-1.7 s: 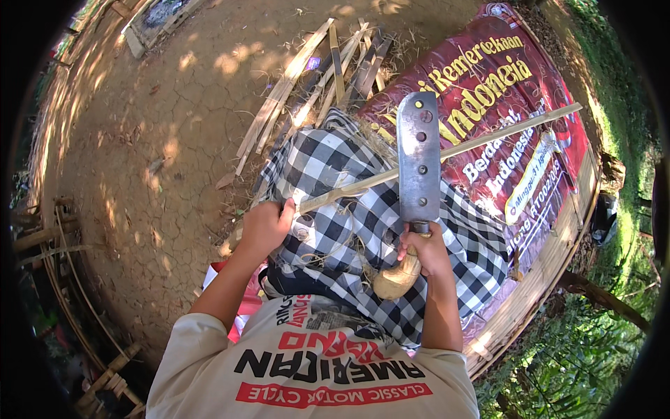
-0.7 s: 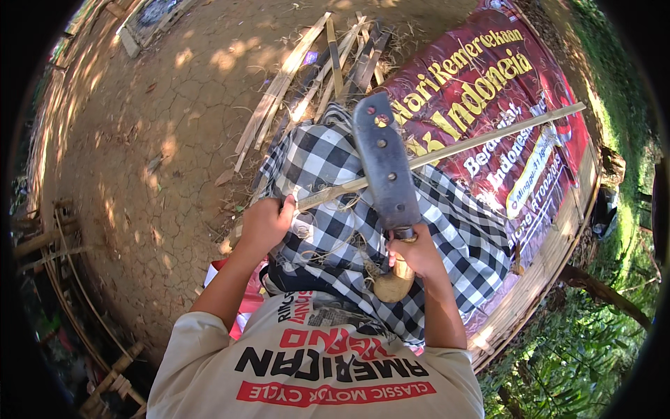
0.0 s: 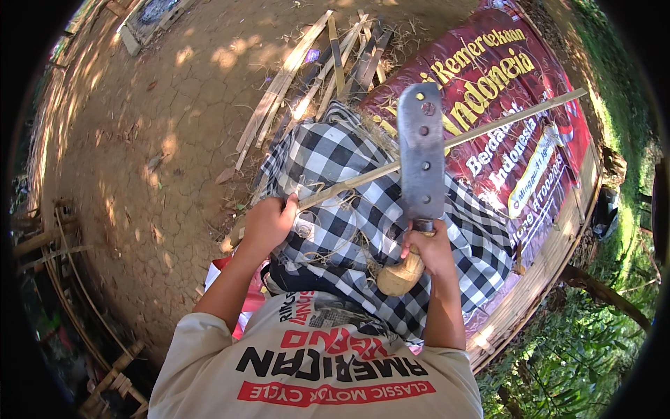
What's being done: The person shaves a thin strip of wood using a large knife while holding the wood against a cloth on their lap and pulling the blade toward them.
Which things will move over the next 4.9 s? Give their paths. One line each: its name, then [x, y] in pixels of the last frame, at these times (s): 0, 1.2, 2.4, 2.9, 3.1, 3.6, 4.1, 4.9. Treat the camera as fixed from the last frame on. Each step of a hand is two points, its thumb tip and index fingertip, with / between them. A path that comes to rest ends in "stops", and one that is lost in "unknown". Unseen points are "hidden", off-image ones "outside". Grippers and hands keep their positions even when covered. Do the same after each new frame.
large knife with perforated blade and wooden handle: [423, 182] [367, 193] [368, 199] [392, 188] [359, 196] [362, 197] [366, 197] [391, 193]
long thin wood strip: [446, 145] [435, 143] [430, 148] [429, 139] [424, 136] [407, 146] [391, 155] [422, 151]
left hand: [296, 196]/[285, 217] [295, 196]/[286, 218] [293, 195]/[283, 220] [295, 196]/[287, 217] [293, 195]/[287, 216] [285, 229]/[273, 221] [263, 235]/[246, 232] [284, 220]/[274, 224]
right hand: [402, 237]/[405, 231] [378, 254]/[380, 247] [378, 261]/[374, 253] [387, 246]/[388, 240] [375, 257]/[374, 250] [376, 257]/[375, 250] [377, 256]/[377, 249] [388, 246]/[393, 243]

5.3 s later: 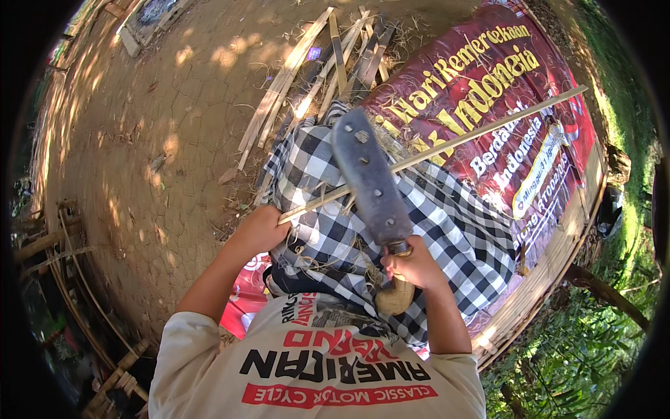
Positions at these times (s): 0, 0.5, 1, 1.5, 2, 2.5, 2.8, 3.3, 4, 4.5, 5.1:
large knife with perforated blade and wooden handle: [379, 202] [354, 211] [460, 216] [479, 229] [483, 201] [397, 180] [377, 181] [382, 175] [521, 155] [390, 143] [452, 137]
long thin wood strip: [424, 156] [430, 153] [433, 60] [466, 118] [439, 155] [448, 128] [442, 132] [437, 128] [438, 127] [434, 115] [413, 132]
left hand: [287, 224]/[276, 228] [285, 222]/[273, 225] [282, 135]/[269, 134] [300, 191]/[280, 192] [284, 215]/[258, 213] [293, 211]/[275, 212] [295, 213]/[275, 216] [296, 213]/[275, 214] [293, 211]/[273, 216] stops
right hand: [384, 258]/[389, 252] [374, 264]/[377, 261] [424, 255]/[427, 251] [445, 262]/[449, 257] [453, 248]/[459, 242] [429, 221]/[442, 201] [409, 207]/[421, 189] [419, 198]/[430, 187] [509, 189]/[514, 189] [423, 177]/[434, 167] [476, 168]/[485, 164]

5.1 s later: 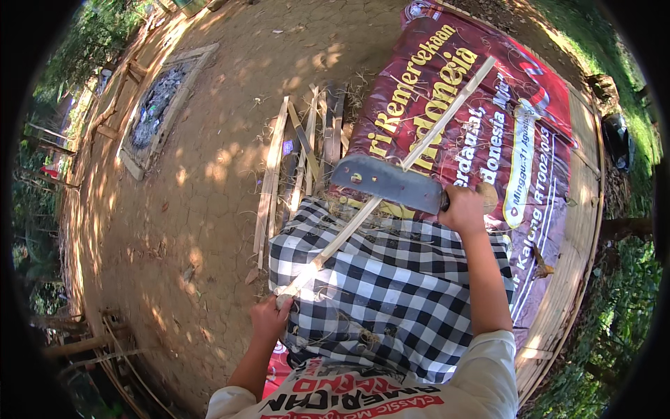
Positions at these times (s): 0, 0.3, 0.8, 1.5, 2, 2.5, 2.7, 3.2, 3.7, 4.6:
large knife with perforated blade and wooden handle: [408, 190] [425, 171] [433, 154] [396, 189] [509, 143] [410, 177] [435, 167] [436, 177] [512, 158] [498, 145]
long thin wood strip: [378, 198] [391, 173] [389, 167] [389, 155] [402, 172] [384, 144] [379, 164] [375, 173] [331, 160] [288, 92]
left hand: [291, 299]/[278, 307] [287, 298]/[276, 304] [276, 296]/[268, 302] [271, 292]/[261, 299] [268, 286]/[258, 288] [266, 286]/[259, 293] [269, 286]/[260, 288] [258, 288]/[248, 289] [228, 309]/[221, 320] [240, 283]/[246, 308]
right hand: [443, 206]/[450, 198] [441, 206]/[451, 201] [459, 185]/[466, 181] [432, 212]/[438, 200] [500, 180]/[503, 177] [441, 204]/[446, 196] [460, 194]/[466, 188] [469, 197]/[474, 190] [497, 181]/[495, 187] [483, 182]/[483, 185]

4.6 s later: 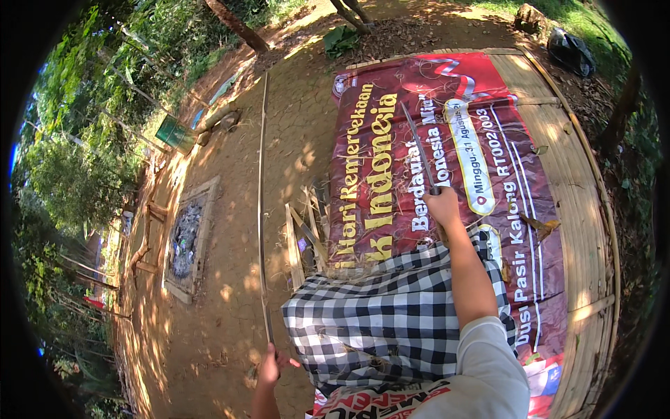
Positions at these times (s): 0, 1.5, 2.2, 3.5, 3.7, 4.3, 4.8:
large knife with perforated blade and wooden handle: [424, 159] [439, 161] [349, 269] [366, 248] [344, 266] [345, 277] [350, 259]
long thin wood strip: [261, 204] [393, 245] [381, 245] [371, 236] [361, 237] stops
left hand: [269, 341]/[278, 361] [307, 366]/[298, 370] [317, 366]/[313, 374] [314, 365]/[312, 377] stops
right hand: [427, 195]/[433, 197] [413, 197]/[418, 197] [387, 266]/[383, 254] [397, 248]/[397, 237] [380, 268]/[380, 259] [379, 264]/[379, 253] [387, 249]/[385, 238]

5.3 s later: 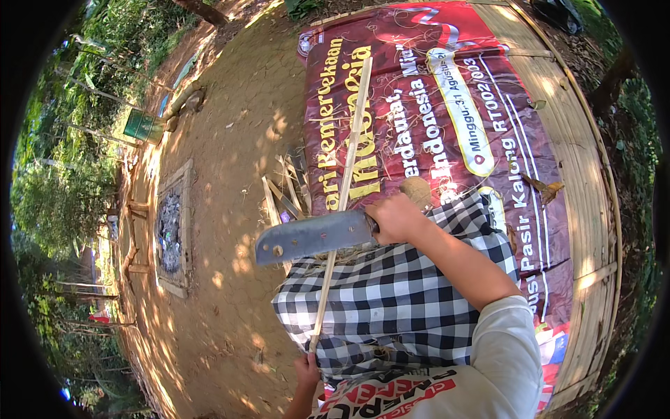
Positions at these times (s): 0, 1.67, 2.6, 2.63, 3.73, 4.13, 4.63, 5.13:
large knife with perforated blade and wooden handle: [337, 230] [428, 132] [469, 133] [468, 130] [350, 225] [336, 264] [342, 211] [357, 200]
long thin wood strip: [343, 199] [339, 189] [344, 192] [345, 193] [344, 201] [345, 210] [342, 195] [360, 211]
right hand: [381, 224]/[379, 212] [419, 158]/[424, 162] [447, 145]/[446, 149] [446, 145]/[445, 149] [385, 225]/[383, 211] [373, 250]/[368, 235] [380, 222]/[383, 207] [402, 211]/[399, 194]

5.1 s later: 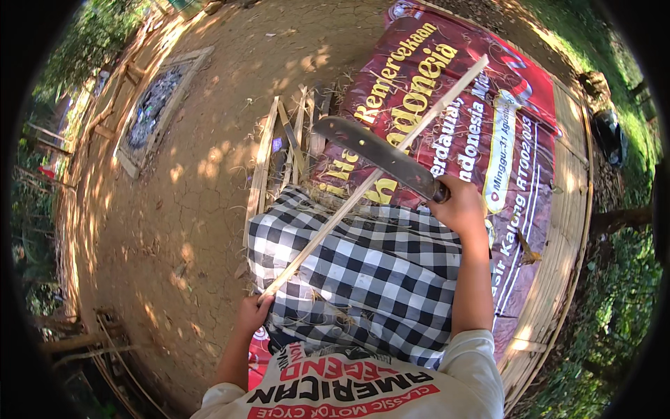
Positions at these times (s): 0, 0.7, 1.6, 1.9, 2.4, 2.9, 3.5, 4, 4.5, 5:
large knife with perforated blade and wooden handle: [400, 166] [410, 181] [345, 219] [372, 205] [382, 194] [388, 203] [390, 196] [353, 231] [367, 215] [324, 244]
long thin wood strip: [374, 177] [378, 187] [401, 196] [402, 191] [384, 208] [381, 205] [384, 199] [382, 195] [390, 182] [378, 195]
left hand: [271, 297]/[267, 303] [281, 296]/[274, 302] [280, 301]/[276, 306] [281, 299]/[275, 304] [281, 298]/[274, 304] [279, 295]/[272, 303] [280, 294]/[273, 301] [279, 292]/[273, 299] [283, 290]/[280, 295] [279, 294]/[276, 299]
right hand: [434, 197]/[439, 182] [425, 215]/[423, 215] [367, 259]/[377, 245] [382, 252]/[388, 243] [388, 243]/[399, 235] [398, 250]/[405, 240] [387, 251]/[398, 242] [375, 271]/[386, 260] [367, 275]/[378, 263] [348, 291]/[358, 278]

